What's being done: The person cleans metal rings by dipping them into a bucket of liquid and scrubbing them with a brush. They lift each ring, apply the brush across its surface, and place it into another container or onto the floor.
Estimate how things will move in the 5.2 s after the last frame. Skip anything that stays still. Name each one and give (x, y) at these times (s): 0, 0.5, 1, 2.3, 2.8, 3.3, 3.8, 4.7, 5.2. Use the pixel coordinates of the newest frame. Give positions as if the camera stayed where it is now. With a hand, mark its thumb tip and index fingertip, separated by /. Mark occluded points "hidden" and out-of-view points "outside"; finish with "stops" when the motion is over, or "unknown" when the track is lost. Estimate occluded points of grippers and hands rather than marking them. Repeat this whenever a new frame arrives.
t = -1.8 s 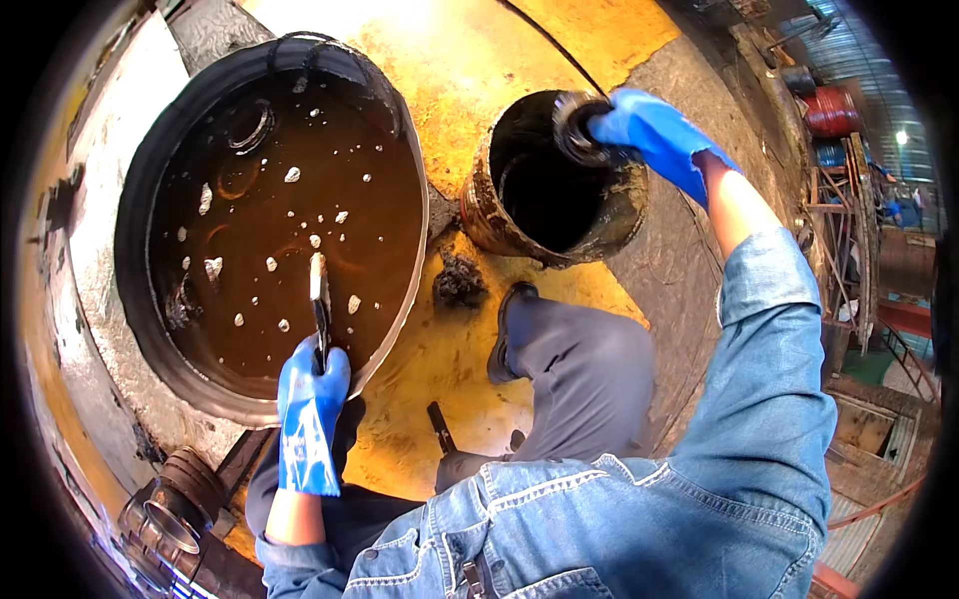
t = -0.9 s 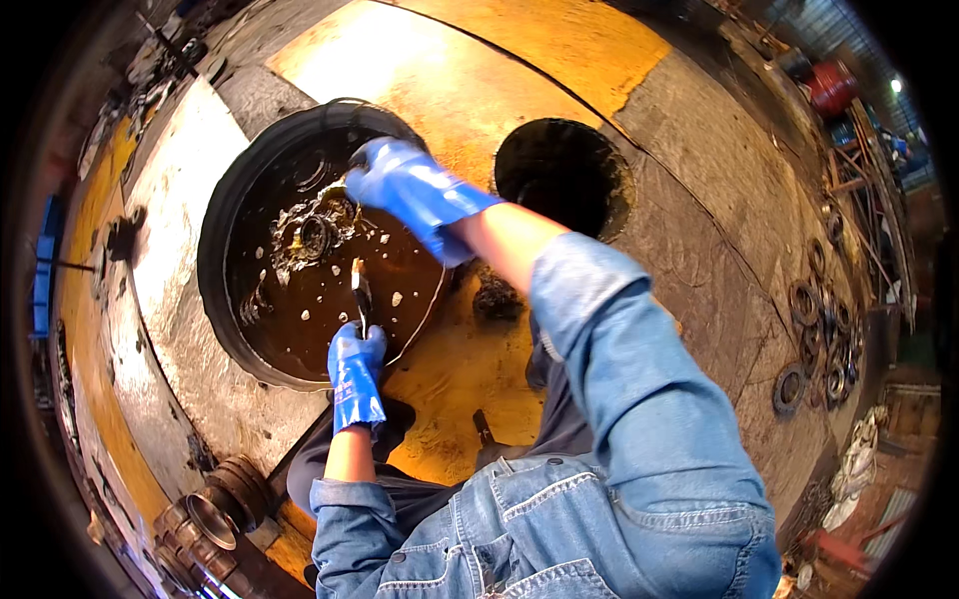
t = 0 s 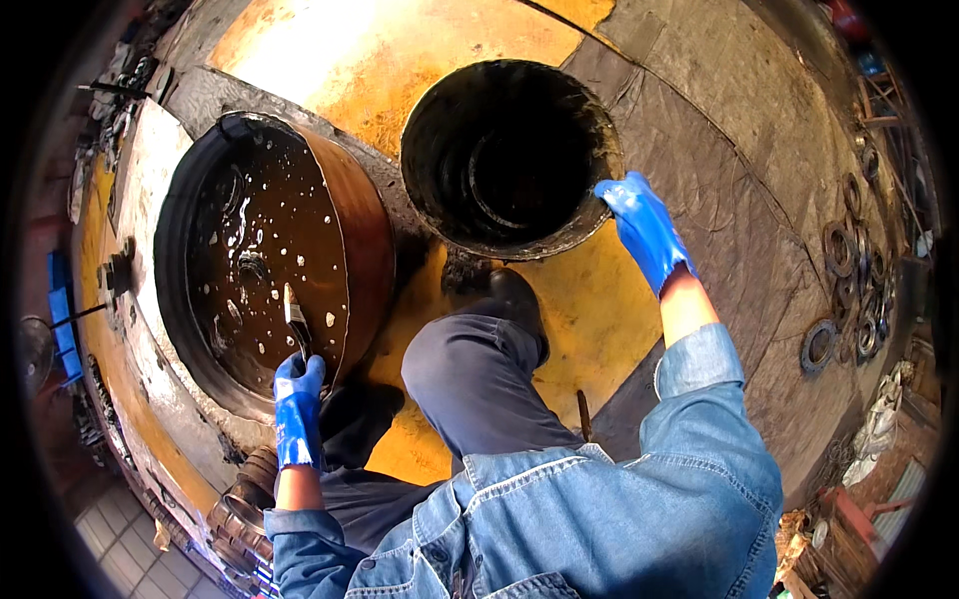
paint brush with red-tipped black handle: (298, 326) (295, 323) (291, 327) (303, 317) (272, 326) (305, 334) (316, 218) (326, 190) (317, 198)
small greasy metal bucket: (509, 160) (581, 182) (571, 197) stops
thick round roller bearing: (252, 270) (252, 270) (252, 270) (252, 270) (252, 270) (252, 270) (252, 270) (246, 201) (235, 231)
bunch of small dark metal rings: hidden hidden hidden (344, 154) (279, 267) hidden hidden hidden hidden
left hand: (315, 358)/(316, 359) (313, 354)/(312, 355) (311, 354)/(311, 353) (326, 346)/(327, 345) (292, 350)/(306, 350) (287, 366)/(304, 351) (242, 308)/(224, 341) (306, 236)/(279, 201) (343, 311)/(345, 266)
right hand: (607, 197)/(604, 191) (619, 253)/(623, 260) (655, 241)/(668, 241) (350, 154)/(390, 159) (279, 255)/(285, 225) (332, 309)/(328, 299) (287, 225)/(303, 207) (301, 192)/(311, 183) (291, 204)/(302, 194)

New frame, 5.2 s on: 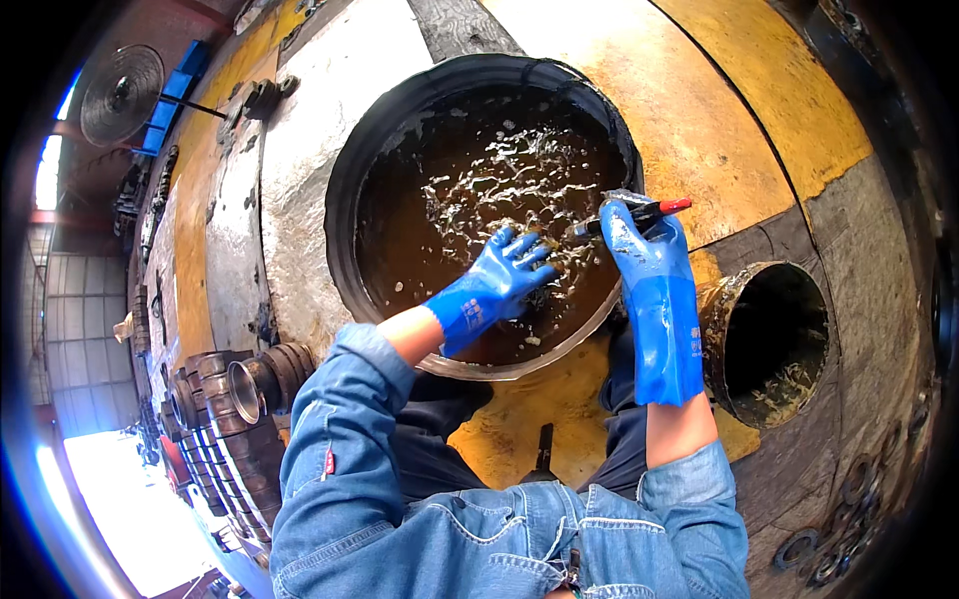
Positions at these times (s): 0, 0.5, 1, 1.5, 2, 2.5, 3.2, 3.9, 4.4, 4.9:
paint brush with red-tipped black handle: (629, 217) (628, 228) (623, 232) (612, 214) (629, 207) (621, 220) (530, 269) (494, 332) (533, 250) (546, 245)
bunch of large thin metal rings: (566, 96) (566, 96) (566, 96) (566, 96) (566, 96) (566, 96) (566, 96) (564, 107) (452, 181) (471, 284)
thick round roller bearing: (473, 160) (438, 171) (410, 180) (443, 208) hidden hidden hidden hidden hidden hidden
left hand: (519, 301)/(552, 267) (486, 205)/(501, 161) (407, 190)/(392, 162) (442, 236)/(423, 198) (521, 306)/(550, 262) (413, 207)/(425, 163) (479, 212)/(460, 204) (591, 94)/(573, 94) (421, 175)/(444, 175) (434, 277)/(452, 269)
right hand: (609, 204)/(611, 199) (601, 216)/(609, 204) (594, 221)/(599, 211) (593, 208)/(590, 213) (607, 197)/(610, 195) (597, 212)/(603, 204) (530, 283)/(536, 275) (517, 348)/(512, 335) (539, 274)/(547, 263) (558, 269)/(565, 255)

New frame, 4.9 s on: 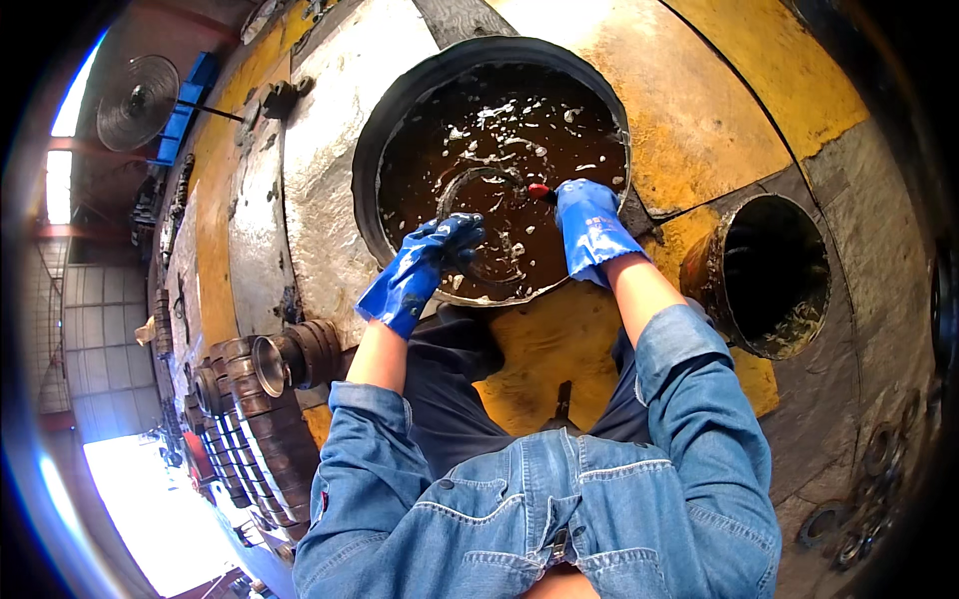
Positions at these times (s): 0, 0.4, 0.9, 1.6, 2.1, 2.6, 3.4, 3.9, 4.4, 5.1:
paint brush with red-tipped black handle: (553, 196) (500, 174) (502, 151) (481, 163) (490, 158) (487, 182) (471, 191) (557, 158) (586, 149) (517, 162)
bunch of large thin metal rings: (485, 228) (489, 224) (495, 234) (494, 230) (502, 239) (509, 238) (499, 246) (500, 242) (507, 201) (499, 242)
left hand: (452, 220)/(468, 216) (445, 221)/(459, 214) (450, 230)/(463, 222) (456, 232)/(467, 223) (471, 233)/(487, 230) (469, 228)/(482, 225) (466, 230)/(473, 222) (467, 227)/(477, 221) (472, 210)/(492, 203) (463, 238)/(477, 230)
right hand: (564, 216)/(571, 206) (485, 170)/(485, 173) (488, 157)/(501, 165) (468, 160)/(485, 166) (473, 175)/(484, 183) (479, 189)/(487, 193) (451, 201)/(457, 204) (548, 171)/(563, 177) (565, 156)/(577, 163) (500, 165)/(510, 176)

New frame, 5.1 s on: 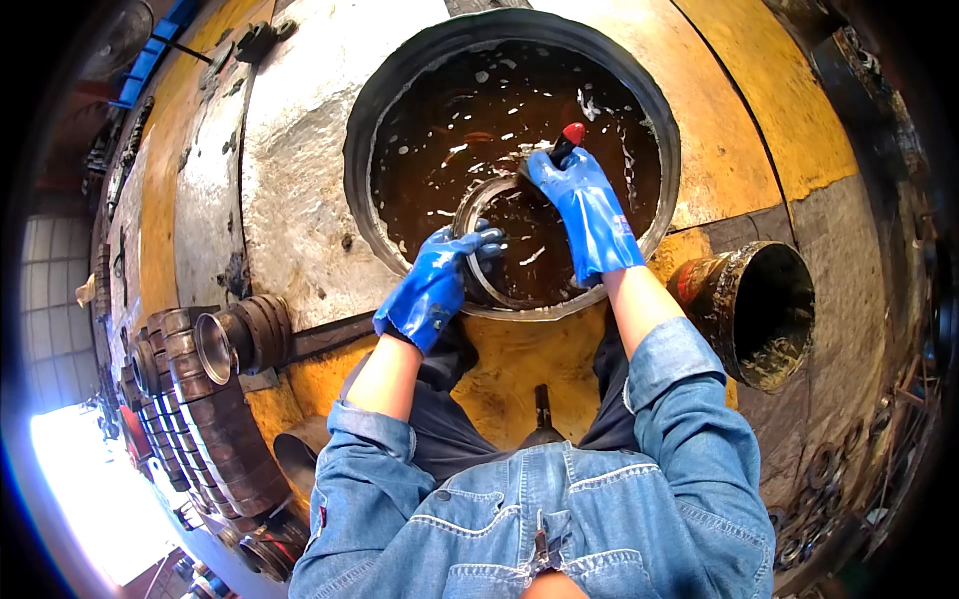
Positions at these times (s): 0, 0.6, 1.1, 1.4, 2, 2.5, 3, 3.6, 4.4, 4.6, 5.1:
paint brush with red-tipped black handle: (551, 157) (480, 189) (496, 175) (485, 184) (520, 165) (506, 288) (572, 191) (519, 255) (507, 241) (528, 223) (510, 240)
left hand: (476, 231)/(488, 222) (473, 230)/(481, 216) (476, 237)/(480, 211) (480, 234)/(485, 210) (458, 197)/(486, 201) (473, 245)/(502, 225) (461, 201)/(493, 204) (455, 186)/(500, 199) (483, 237)/(473, 196) (478, 241)/(472, 202) (469, 215)/(475, 195)
right hand: (535, 156)/(538, 170) (464, 198)/(471, 202) (483, 176)/(490, 188) (465, 203)/(469, 208) (507, 166)/(511, 177) (494, 301)/(495, 291) (554, 200)/(562, 208) (503, 270)/(500, 270) (489, 245)/(481, 240) (504, 229)/(499, 228) (485, 252)/(473, 239)

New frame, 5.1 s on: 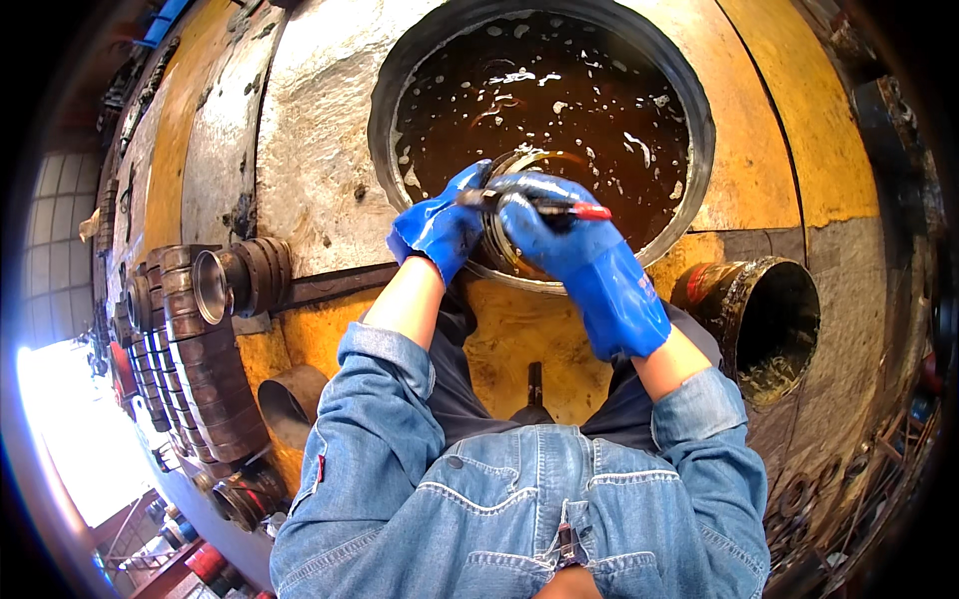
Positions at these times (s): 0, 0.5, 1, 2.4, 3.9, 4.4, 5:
paint brush with red-tipped black handle: (533, 205) (590, 176) (594, 139) (591, 134) (512, 147) (547, 128) (658, 140)
bunch of large thin metal rings: (533, 214) (541, 212) (540, 213) (525, 199) (527, 214) (527, 213) (567, 168)
left hand: (491, 178)/(499, 160) (483, 149)/(521, 168) (471, 143)/(517, 168) (488, 186)/(501, 184) (505, 195)/(504, 170) (499, 199)/(506, 172) (529, 145)/(546, 151)
right hand: (506, 214)/(495, 200) (572, 184)/(586, 192) (577, 133)/(574, 147) (568, 129)/(574, 139) (491, 156)/(490, 158) (513, 127)/(518, 149) (644, 132)/(649, 148)

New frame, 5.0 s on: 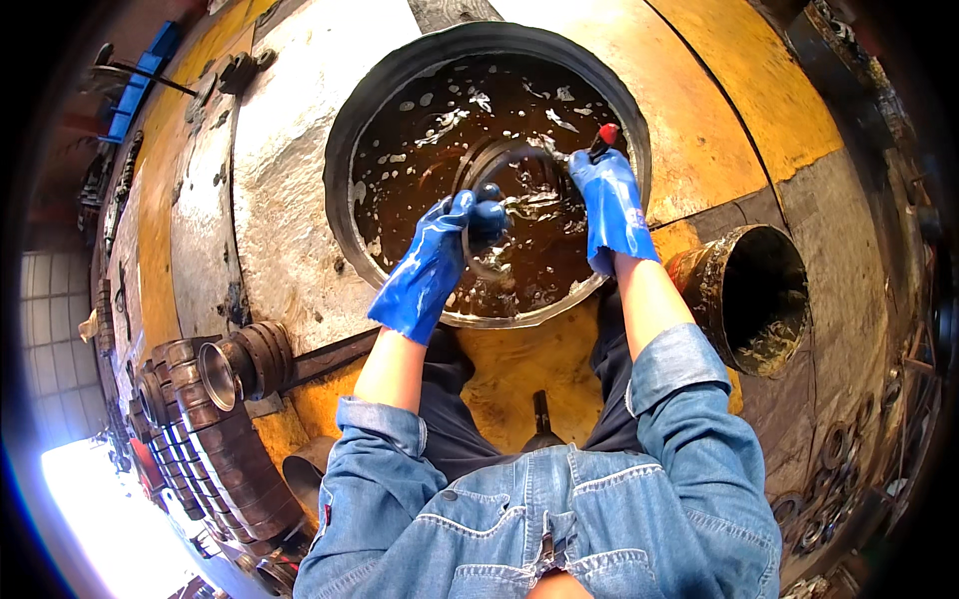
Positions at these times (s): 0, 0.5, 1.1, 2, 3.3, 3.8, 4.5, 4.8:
paint brush with red-tipped black handle: (595, 153) (468, 187) (473, 184) (565, 163) (505, 165) (505, 170) (507, 167) (547, 171)
bunch of large thin metal rings: (511, 207) (487, 254) (490, 254) (504, 234) (483, 254) stops
left hand: (469, 195)/(489, 195) (449, 242)/(462, 235) (456, 243)/(462, 231) (472, 220)/(493, 214) (448, 243)/(459, 233) (450, 246)/(463, 234) (449, 246)/(457, 234) (447, 235)/(462, 230)
right hand: (578, 149)/(588, 162) (452, 189)/(453, 201) (465, 189)/(474, 195) (551, 172)/(564, 176) (489, 171)/(498, 187) (482, 186)/(488, 199) (490, 169)/(500, 180) (534, 177)/(554, 182)

